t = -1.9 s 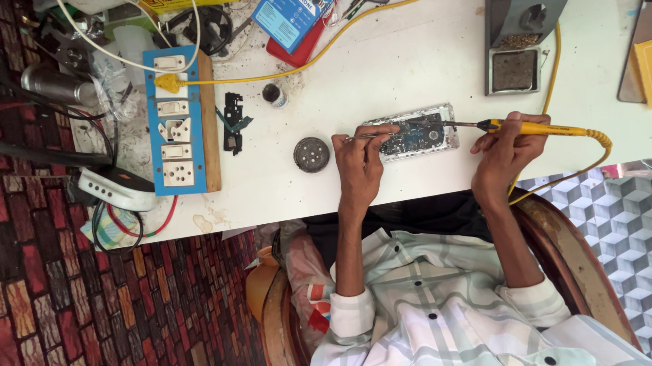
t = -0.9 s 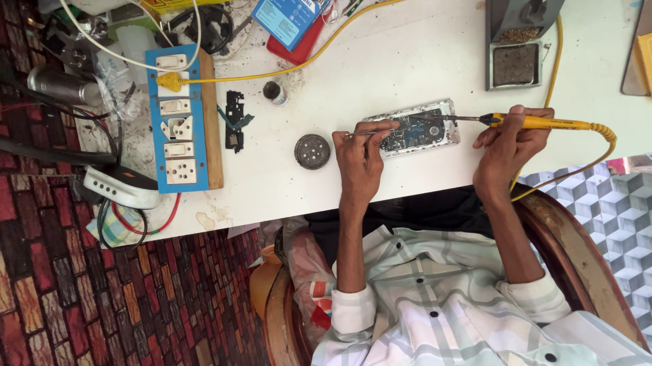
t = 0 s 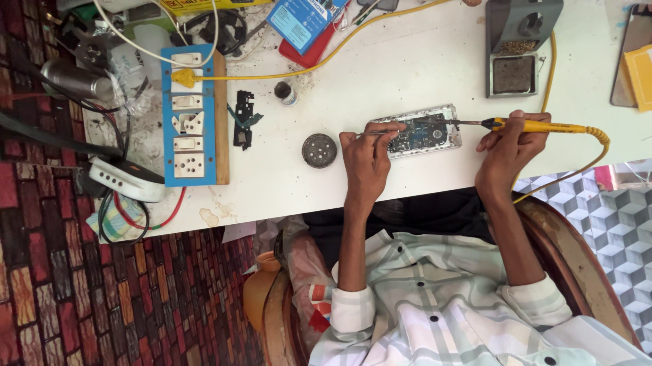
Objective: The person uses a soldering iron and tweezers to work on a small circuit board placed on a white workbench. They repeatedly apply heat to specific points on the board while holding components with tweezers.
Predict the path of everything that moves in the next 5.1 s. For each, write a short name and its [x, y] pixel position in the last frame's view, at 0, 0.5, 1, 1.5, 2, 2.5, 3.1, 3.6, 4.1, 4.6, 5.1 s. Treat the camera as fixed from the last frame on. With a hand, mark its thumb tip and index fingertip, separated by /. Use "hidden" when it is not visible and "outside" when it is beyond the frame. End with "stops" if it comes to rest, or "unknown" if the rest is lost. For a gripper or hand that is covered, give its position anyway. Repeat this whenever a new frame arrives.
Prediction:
yellow soldering iron: [522, 125] [525, 132] [543, 130] [550, 126] [528, 123] [539, 126] [541, 127] [549, 134] [545, 138] [540, 137] [539, 137]
right hand: [517, 112]/[518, 123] [522, 119]/[520, 126] [558, 114]/[534, 126] [561, 109]/[541, 129] [525, 110]/[524, 117] [540, 115]/[537, 123] [542, 113]/[539, 127] [562, 121]/[547, 135] [546, 122]/[544, 135] stops

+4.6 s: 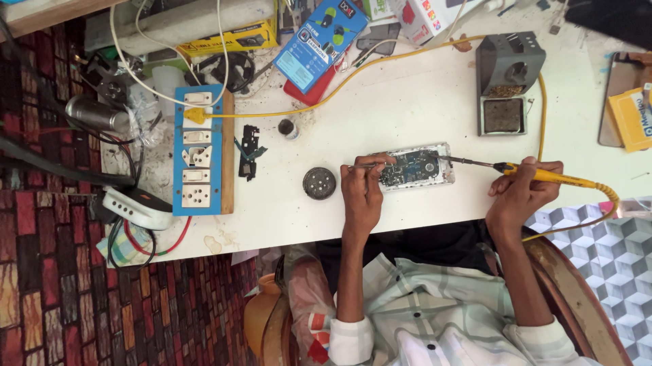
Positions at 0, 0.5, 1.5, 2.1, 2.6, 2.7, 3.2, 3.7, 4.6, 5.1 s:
yellow soldering iron: [531, 173] [530, 173] [533, 173] [534, 173] [531, 176] [530, 175] [531, 178] [532, 177] [539, 170] [570, 182]
right hand: [529, 158]/[530, 171] [531, 159]/[532, 172] [536, 157]/[534, 170] [535, 157]/[533, 170] [532, 159]/[532, 171] [530, 160]/[531, 171] [532, 164]/[532, 177] [533, 164]/[535, 174] [545, 155]/[529, 162] [562, 164]/[571, 178]

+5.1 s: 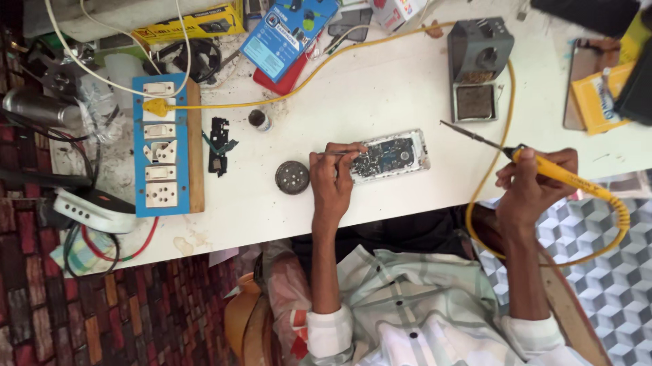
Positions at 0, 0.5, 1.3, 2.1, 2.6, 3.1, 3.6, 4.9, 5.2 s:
yellow soldering iron: [538, 166] [536, 149] [529, 155] [500, 148] [496, 150] [497, 152] [498, 152] [496, 159] [494, 161]
left hand: [349, 154]/[356, 157] [349, 151]/[354, 151] [349, 143]/[356, 143] [349, 140]/[361, 142] [349, 142]/[358, 146] [353, 139]/[359, 140] [350, 141]/[355, 142] stops
right hand: [530, 149]/[539, 162] [542, 138]/[529, 138] [531, 144]/[514, 145] [494, 135]/[483, 141] [488, 135]/[477, 142] [489, 139]/[481, 145] [489, 139]/[482, 145] [488, 142]/[481, 150] [486, 145]/[479, 152]

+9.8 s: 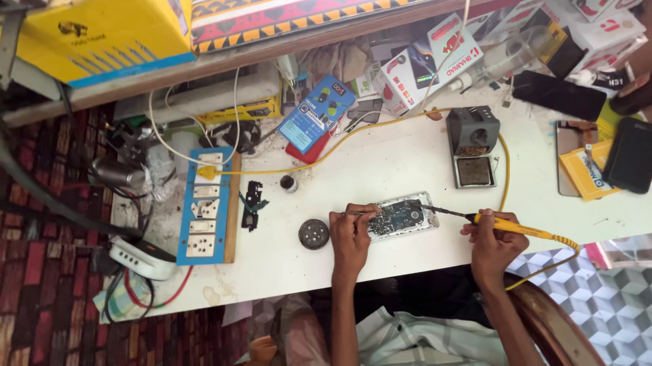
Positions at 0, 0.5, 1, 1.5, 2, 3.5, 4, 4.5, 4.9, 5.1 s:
right hand: [488, 211]/[484, 218] [485, 208]/[480, 215] [484, 210]/[479, 216] [482, 210]/[479, 217] [480, 214]/[478, 220] [478, 212]/[474, 218] [478, 212]/[476, 218] [474, 205]/[469, 211] [474, 210]/[471, 216] [487, 208]/[482, 214]

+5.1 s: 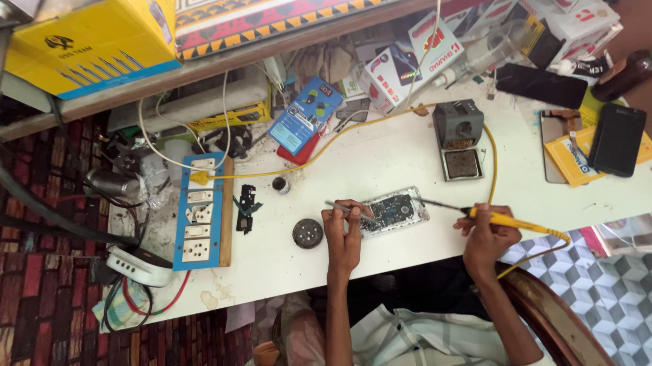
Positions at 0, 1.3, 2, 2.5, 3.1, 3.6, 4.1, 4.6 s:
yellow soldering iron: [493, 218] [504, 224] [498, 221] stops
metal tweezers: [346, 209] [355, 199] [376, 184] [369, 188] [364, 197] [355, 206] [357, 208] [360, 211]
opened phone with circuit board: [390, 212] [391, 204] [403, 202] [392, 208] stops
left hand: [360, 205]/[365, 209] [378, 200]/[344, 194] [395, 195]/[382, 168] [386, 200]/[368, 171] [370, 195]/[378, 197] [359, 203]/[367, 205] [363, 207]/[369, 208] [366, 209]/[374, 209]
right hand: [484, 203]/[479, 209] [498, 212]/[491, 219] [490, 209]/[482, 217] [490, 211]/[484, 217] stops

